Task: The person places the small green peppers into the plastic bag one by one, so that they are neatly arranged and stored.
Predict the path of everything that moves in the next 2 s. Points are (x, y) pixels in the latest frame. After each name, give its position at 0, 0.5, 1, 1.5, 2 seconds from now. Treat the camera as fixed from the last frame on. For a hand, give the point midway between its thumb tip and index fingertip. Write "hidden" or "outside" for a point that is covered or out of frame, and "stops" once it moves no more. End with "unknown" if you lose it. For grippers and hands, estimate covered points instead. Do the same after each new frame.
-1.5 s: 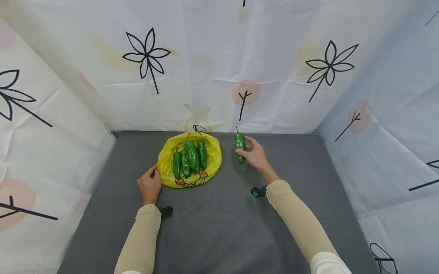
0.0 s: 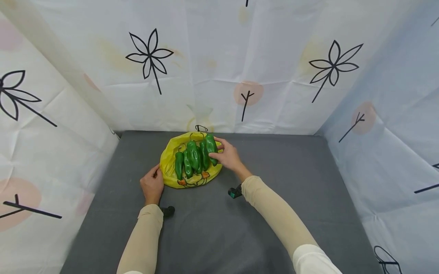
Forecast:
small green pepper: (211, 148) (204, 149) (198, 150) stops
right hand: (210, 146) (202, 148) (196, 148) stops

